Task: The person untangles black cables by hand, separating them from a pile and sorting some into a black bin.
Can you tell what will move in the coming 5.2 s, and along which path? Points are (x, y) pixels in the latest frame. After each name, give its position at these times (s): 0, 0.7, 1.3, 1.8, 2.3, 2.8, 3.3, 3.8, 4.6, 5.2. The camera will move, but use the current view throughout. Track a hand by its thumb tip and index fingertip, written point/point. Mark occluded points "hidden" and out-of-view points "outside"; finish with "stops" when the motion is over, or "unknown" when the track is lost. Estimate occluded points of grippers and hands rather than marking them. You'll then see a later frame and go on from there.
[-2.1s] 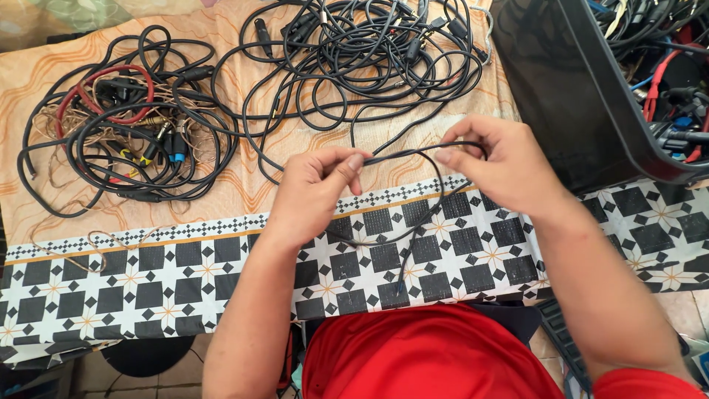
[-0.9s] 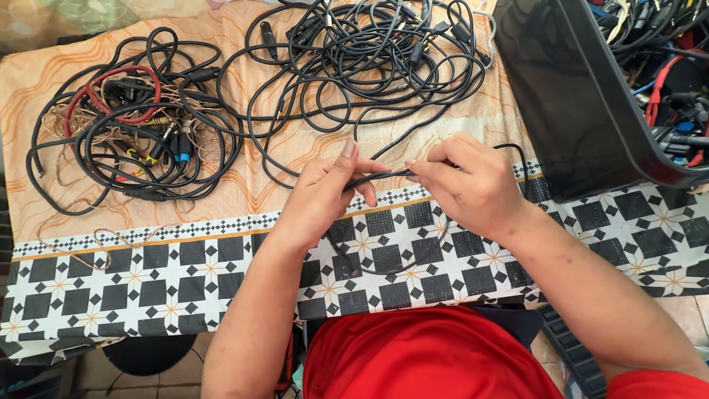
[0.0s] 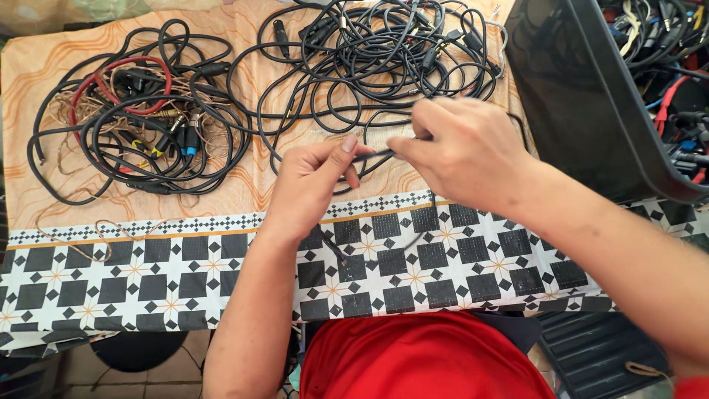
thin black cable with blue-tipped plug: (379, 154) (376, 159) (394, 177) (402, 180) (400, 184) (410, 185) (408, 178) stops
left hand: (354, 140)/(371, 152) (359, 150)/(377, 156) (345, 133)/(396, 172) (399, 185)/(389, 166) (412, 191)/(405, 172) (409, 192)/(408, 178) (399, 194)/(402, 176) (382, 156)/(407, 172) (409, 185)/(411, 176) (412, 190)/(402, 168)
right hand: (405, 152)/(395, 145) (397, 156)/(388, 150) (423, 176)/(414, 168) (420, 182)/(415, 173) (419, 184)/(411, 178) (424, 179)/(421, 174) (418, 186)/(418, 161) (433, 174)/(411, 154) (426, 172)/(413, 150) (421, 179)/(419, 171)

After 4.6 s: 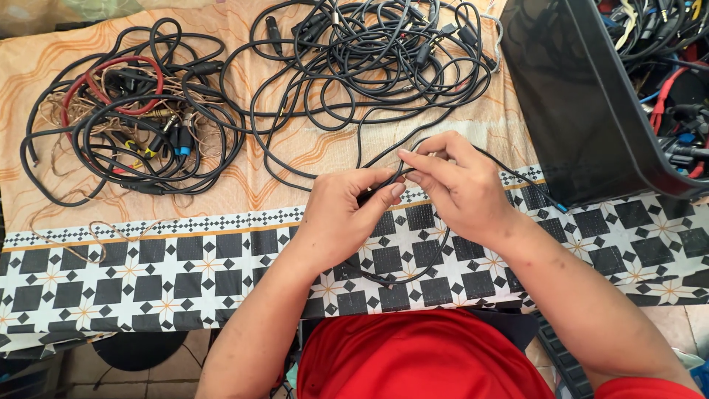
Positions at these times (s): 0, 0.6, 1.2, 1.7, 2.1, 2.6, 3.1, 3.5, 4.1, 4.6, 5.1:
thin black cable with blue-tipped plug: (394, 177) (398, 178) (396, 186) (398, 170) (401, 160) (403, 163) (403, 144) (404, 153) (405, 170) (403, 185) (406, 188)
left hand: (399, 188)/(401, 178) (401, 192)/(391, 170) (393, 193)/(397, 180) (382, 181)/(387, 167) (389, 178)/(389, 152) (380, 176)/(383, 155) (368, 164)/(373, 139) (359, 164)/(370, 144) (368, 175)/(374, 159) (386, 186)/(387, 160) (397, 193)/(396, 184)
right hand: (416, 174)/(403, 152) (412, 181)/(410, 173) (415, 189)/(407, 169) (421, 186)/(415, 175) (421, 171)/(422, 182) (431, 162)/(423, 174) (438, 155)/(425, 158) (434, 169)/(420, 166) (441, 190)/(425, 176) (421, 201)/(413, 190) (445, 153)/(440, 136)

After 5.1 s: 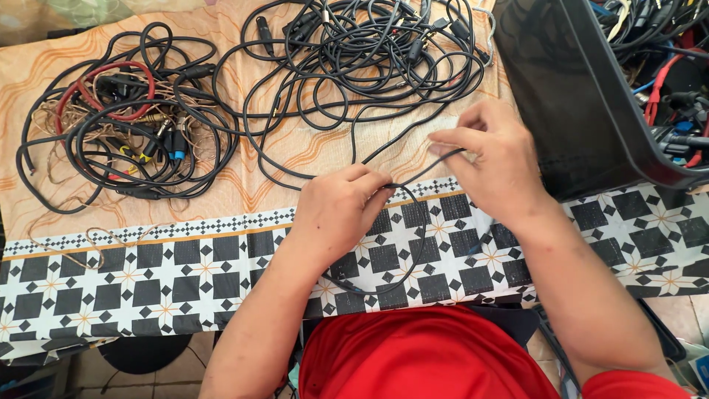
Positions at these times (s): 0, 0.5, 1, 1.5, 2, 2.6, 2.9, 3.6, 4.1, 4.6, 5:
thin black cable with blue-tipped plug: (399, 186) (392, 180) (393, 185) (393, 187) (395, 174) (392, 172) (391, 173) (399, 175) (396, 176) (393, 177) (390, 173)
left hand: (389, 192)/(389, 182) (388, 184)/(386, 173) (401, 201)/(394, 163) (398, 206)/(390, 181) (375, 183)/(389, 173) (397, 195)/(394, 174) (395, 188)/(387, 173) (400, 184)/(399, 163) (385, 178)/(388, 168) (377, 176)/(385, 166) (319, 136)/(378, 160)
right hand: (437, 150)/(430, 132) (401, 193)/(394, 172) (415, 183)/(405, 179) (410, 185)/(415, 171) (402, 198)/(403, 158) (417, 171)/(400, 151) (416, 176)/(399, 155) (406, 177)/(404, 159) (416, 185)/(404, 154) (417, 191)/(399, 185) (394, 201)/(394, 179)

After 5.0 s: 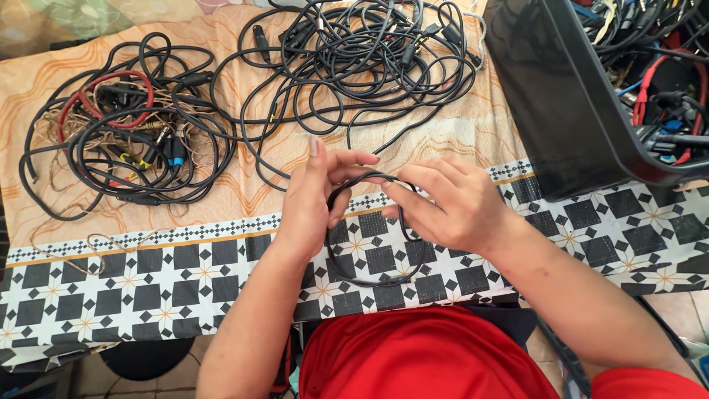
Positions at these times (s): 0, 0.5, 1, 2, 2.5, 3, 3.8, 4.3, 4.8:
thin black cable with blue-tipped plug: (382, 175) (383, 175) (395, 177) (397, 182) (399, 191) (396, 183) (388, 181) (392, 179) (386, 184)
left hand: (311, 140)/(371, 163) (330, 149)/(378, 169) (348, 158)/(381, 170) (396, 206)/(389, 178) (406, 221)/(397, 197) (391, 194)/(389, 180) (380, 198)/(379, 182) (397, 206)/(382, 182) (390, 197)/(395, 186)
right hand: (387, 202)/(385, 181) (432, 168)/(398, 178) (453, 128)/(416, 168) (406, 162)/(409, 181) (400, 161)/(404, 186) (405, 152)/(401, 173) (400, 172)/(393, 169) (403, 163)/(400, 153) (399, 173)/(398, 166)

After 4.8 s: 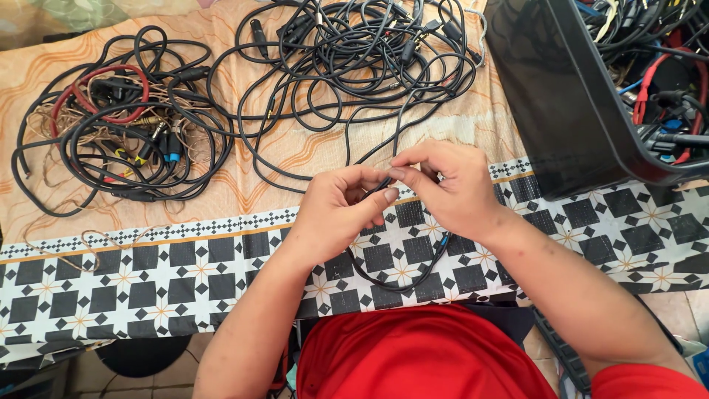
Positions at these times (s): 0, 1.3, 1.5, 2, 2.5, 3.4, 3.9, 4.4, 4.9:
thin black cable with blue-tipped plug: (387, 182) (380, 171) (383, 171) (387, 169) (383, 170) (382, 172) (381, 174) (386, 159) (383, 168)
left hand: (390, 195)/(395, 185) (379, 180)/(386, 181) (380, 180)/(384, 178) (376, 178)/(376, 173) (372, 175)/(374, 165) (370, 182)/(378, 171) (367, 184)/(372, 154) (373, 171)/(377, 157) (370, 167)/(375, 161)
right hand: (399, 171)/(399, 164) (401, 173)/(377, 154) (398, 171)/(381, 153) (396, 173)/(390, 155) (397, 180)/(391, 151) (412, 177)/(402, 176) (390, 189)/(400, 186) (403, 167)/(399, 173) (407, 181)/(403, 177)

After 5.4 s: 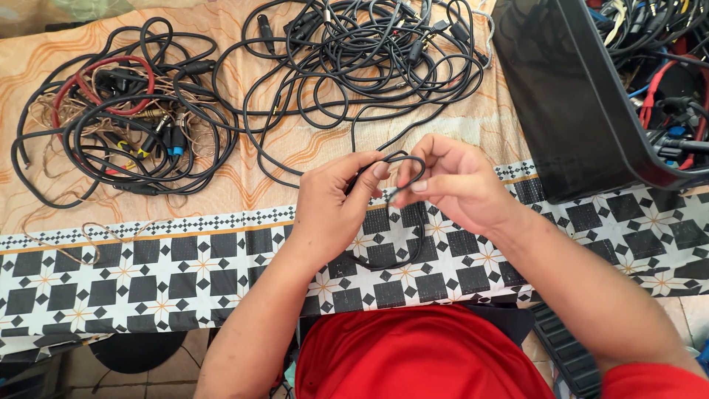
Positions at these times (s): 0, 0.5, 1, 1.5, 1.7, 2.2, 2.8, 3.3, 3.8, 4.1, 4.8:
thin black cable with blue-tipped plug: (394, 158) (397, 162) (396, 169) (395, 174) (396, 178) (395, 179) (393, 181) (393, 180) (387, 186) (395, 181) (396, 179)
left hand: (382, 169)/(384, 159) (373, 168)/(375, 160) (381, 176)/(378, 175) (401, 202)/(396, 171) (403, 211)/(394, 176) (356, 152)/(387, 166) (379, 182)/(390, 177) (364, 154)/(390, 176) (374, 160)/(396, 186) (393, 191)/(399, 191) (394, 190)/(400, 194)
right hand: (420, 183)/(418, 168) (422, 179)/(409, 170) (425, 156)/(406, 141) (409, 175)/(405, 164) (412, 176)/(405, 168) (407, 178)/(404, 169) (406, 180)/(407, 166) (408, 178)/(399, 161) (409, 182)/(388, 170) (409, 180)/(394, 165) (410, 180)/(393, 164)

